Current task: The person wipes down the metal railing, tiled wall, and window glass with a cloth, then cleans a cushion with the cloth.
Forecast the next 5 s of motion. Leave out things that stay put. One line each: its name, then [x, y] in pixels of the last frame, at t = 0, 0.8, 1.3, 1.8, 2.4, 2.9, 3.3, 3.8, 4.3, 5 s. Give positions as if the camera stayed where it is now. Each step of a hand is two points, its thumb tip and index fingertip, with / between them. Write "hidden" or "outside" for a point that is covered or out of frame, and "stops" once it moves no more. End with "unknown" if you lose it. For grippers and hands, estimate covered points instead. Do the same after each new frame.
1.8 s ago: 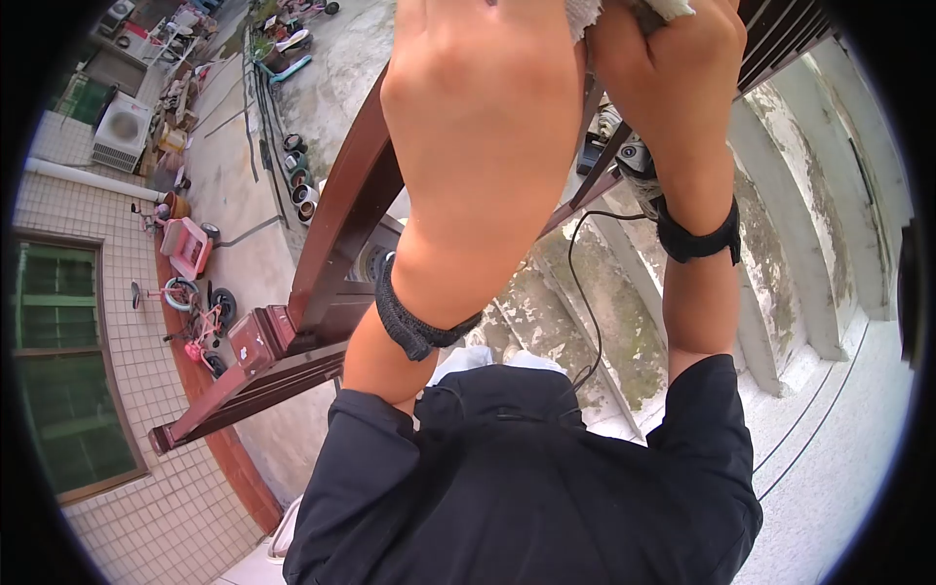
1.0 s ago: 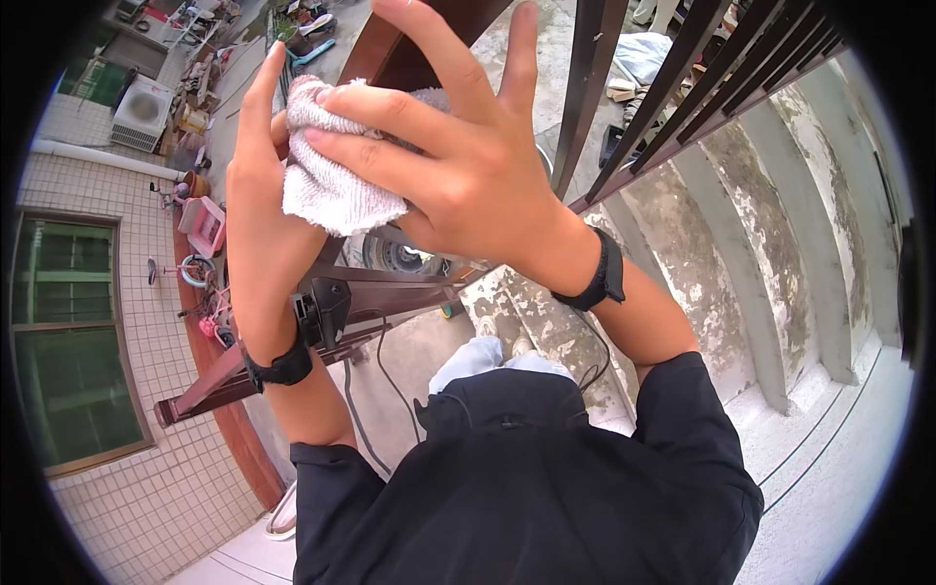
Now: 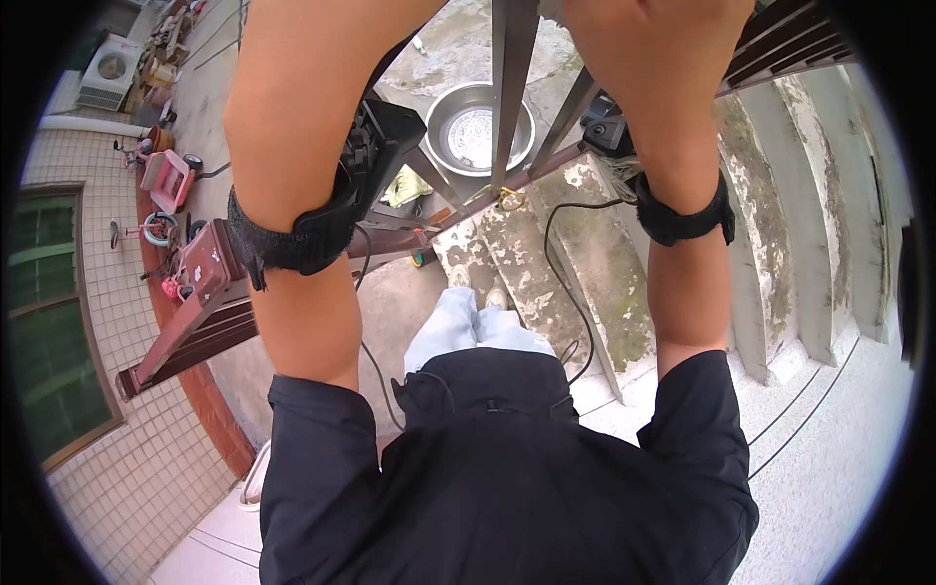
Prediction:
white terry cloth: [395, 96] [305, 246] [194, 318] [187, 257] [187, 306] [187, 309] [202, 324] [196, 302] [224, 311] [178, 344]
left hand: outside [306, 242]/[268, 211] [204, 304]/[166, 292] [189, 258]/[171, 228] [200, 302]/[169, 284] [193, 302]/[163, 286] [209, 311]/[178, 305] [200, 290]/[170, 280] [226, 308]/[200, 304] [181, 343]/[162, 333]
right hand: outside [353, 268]/[316, 255] [226, 330]/[179, 328] [207, 270]/[161, 243] [192, 319]/[161, 310] [204, 321]/[174, 303] [208, 326]/[190, 329] [218, 309]/[183, 297] [249, 311]/[227, 317] [189, 349]/[168, 340]

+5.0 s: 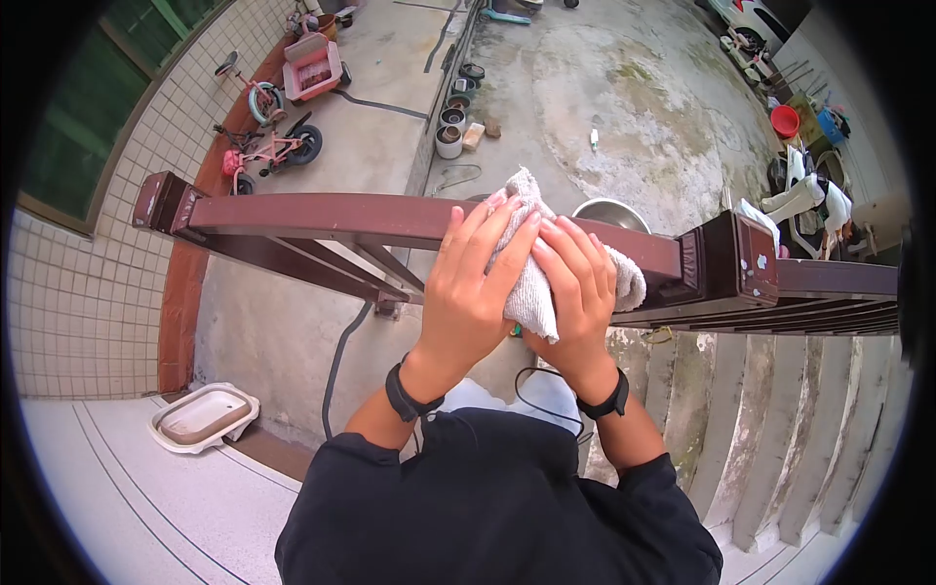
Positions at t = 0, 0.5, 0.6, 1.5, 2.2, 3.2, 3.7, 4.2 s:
white terry cloth: [535, 263] [352, 253] [378, 252] [351, 254] [513, 293] [418, 273] [233, 260] [152, 262]
left hand: [525, 265]/[536, 217] [341, 253]/[325, 213] [366, 252]/[354, 211] [357, 267]/[345, 226] [500, 292]/[510, 276] [388, 282]/[398, 264] [239, 266]/[227, 248] [158, 271]/[143, 268]
right hand: [522, 285]/[538, 241] [352, 279]/[332, 236] [375, 284]/[358, 237] [354, 281]/[346, 245] [529, 300]/[521, 279] [429, 282]/[430, 274] [241, 265]/[237, 246] [168, 280]/[145, 267]

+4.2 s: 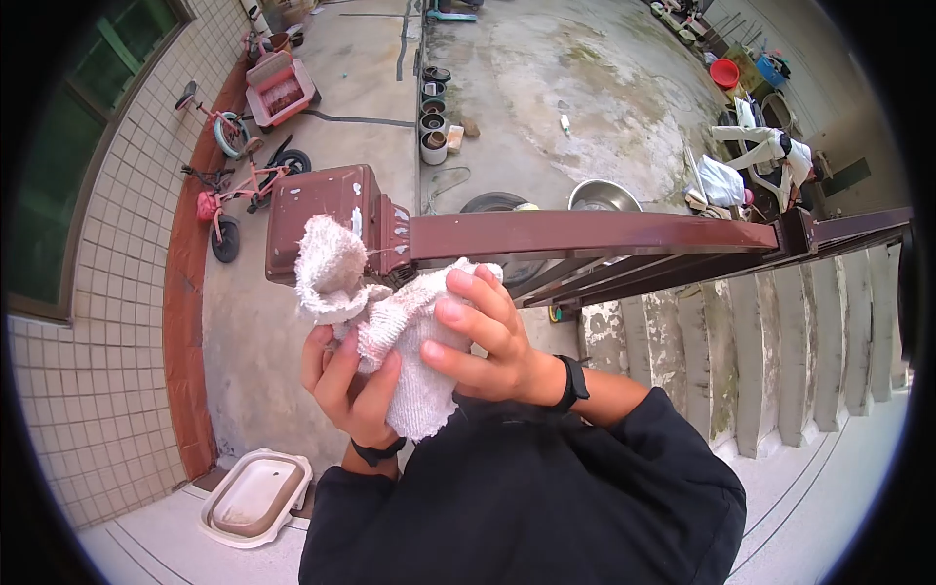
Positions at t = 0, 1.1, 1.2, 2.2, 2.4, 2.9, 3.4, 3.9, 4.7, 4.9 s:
white terry cloth: [398, 329] [265, 225] [265, 233] [298, 286] [315, 303] [345, 321] [390, 321] [453, 337] [429, 276] [431, 310]
left hand: [412, 342]/[395, 346] [231, 219]/[252, 205] [231, 224]/[250, 200] [304, 292]/[243, 250] [326, 297]/[263, 281] [349, 308]/[307, 294] [372, 329]/[348, 305] [476, 350]/[417, 358] [456, 321]/[450, 304] [442, 343]/[445, 337]
right hand: [433, 350]/[410, 341] [269, 240]/[263, 185] [273, 246]/[261, 187] [304, 291]/[250, 267] [318, 308]/[281, 296] [353, 327]/[321, 313] [391, 335]/[360, 316] [469, 320]/[452, 294] [462, 238]/[446, 226] [473, 275]/[453, 263]

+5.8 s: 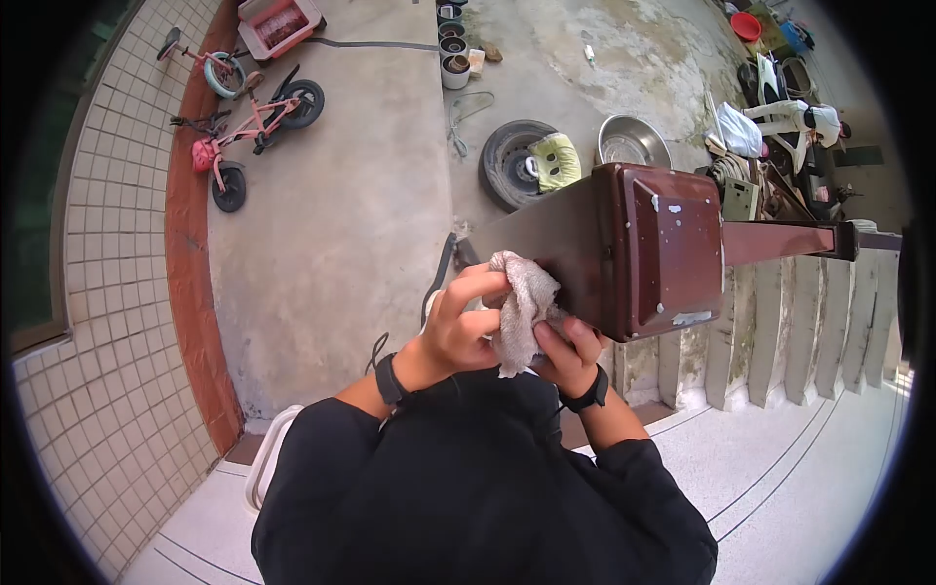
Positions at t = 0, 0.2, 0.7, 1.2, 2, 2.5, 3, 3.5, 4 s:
white terry cloth: [524, 307] [574, 339] [538, 300] [522, 276] [526, 180] [500, 241] [523, 284] [497, 265] [518, 278]
left hand: [541, 323]/[513, 306] [575, 346]/[539, 338] [546, 311]/[516, 296] [497, 265]/[498, 248] [526, 203]/[531, 144] [491, 242]/[500, 214] [520, 284]/[531, 259] [487, 262]/[501, 250] [515, 288]/[522, 254]
right hand: [523, 327]/[529, 325] [562, 321]/[570, 359] [527, 315]/[533, 340] [498, 269]/[509, 264] [492, 214]/[515, 182] [481, 264]/[502, 242] [515, 276]/[526, 292] [496, 295]/[503, 279] [523, 306]/[535, 298]

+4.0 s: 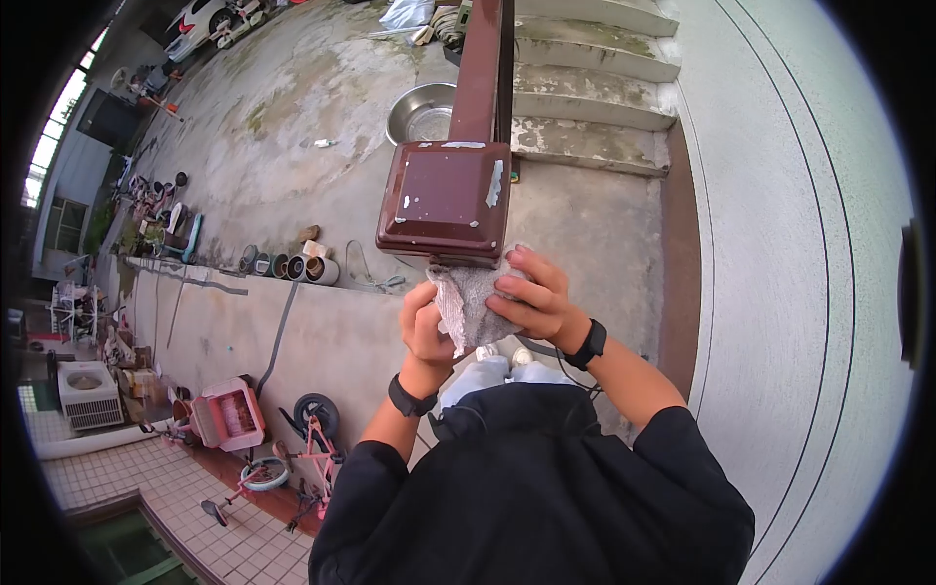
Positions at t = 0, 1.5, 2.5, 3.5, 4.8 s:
white terry cloth: [469, 303] [539, 277] [532, 285] [400, 269] [404, 199]
left hand: [483, 301]/[451, 297] [568, 332]/[591, 312] [550, 330]/[581, 322] [386, 304]/[382, 244] [402, 208]/[397, 163]
right hand: [494, 301]/[482, 297] [504, 300]/[490, 240] [496, 285]/[506, 228] [391, 277]/[426, 271] [383, 225]/[383, 200]

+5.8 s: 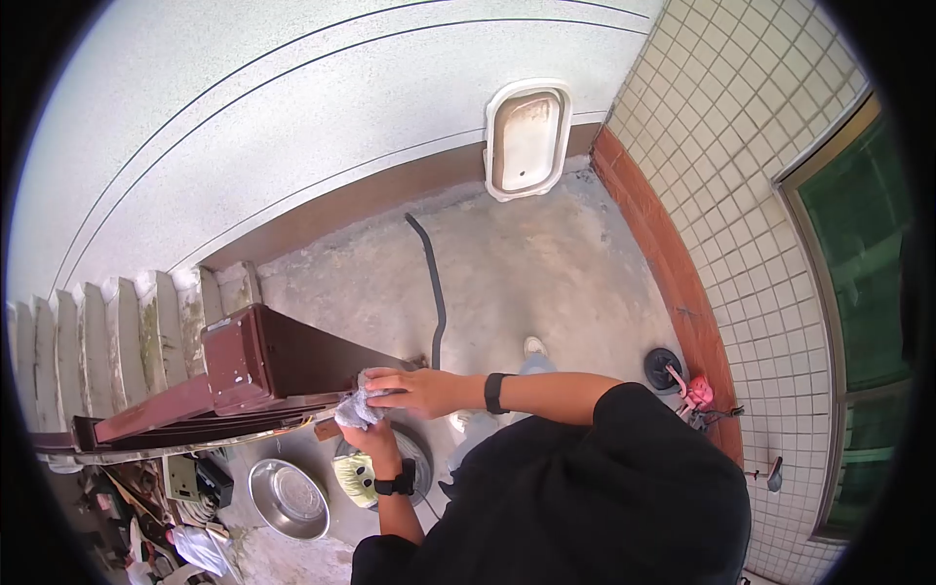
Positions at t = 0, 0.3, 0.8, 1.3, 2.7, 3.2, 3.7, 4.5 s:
white terry cloth: [360, 405] [429, 354] [646, 163] [712, 123] [784, 127] [751, 101] [756, 113] [755, 117]
left hand: [372, 401]/[357, 396] [439, 365]/[410, 350] [645, 174]/[630, 161] [710, 128]/[717, 112] [776, 125]/[786, 117] [743, 98]/[750, 91] [765, 41]/[774, 36] [768, 42]/[774, 41]
right hand: [405, 404]/[373, 404] [465, 366]/[438, 338] [660, 182]/[650, 145] [718, 142]/[718, 115] [775, 134]/[785, 124] [746, 110]/[750, 96] [757, 120]/[757, 107] [754, 124]/[756, 110]

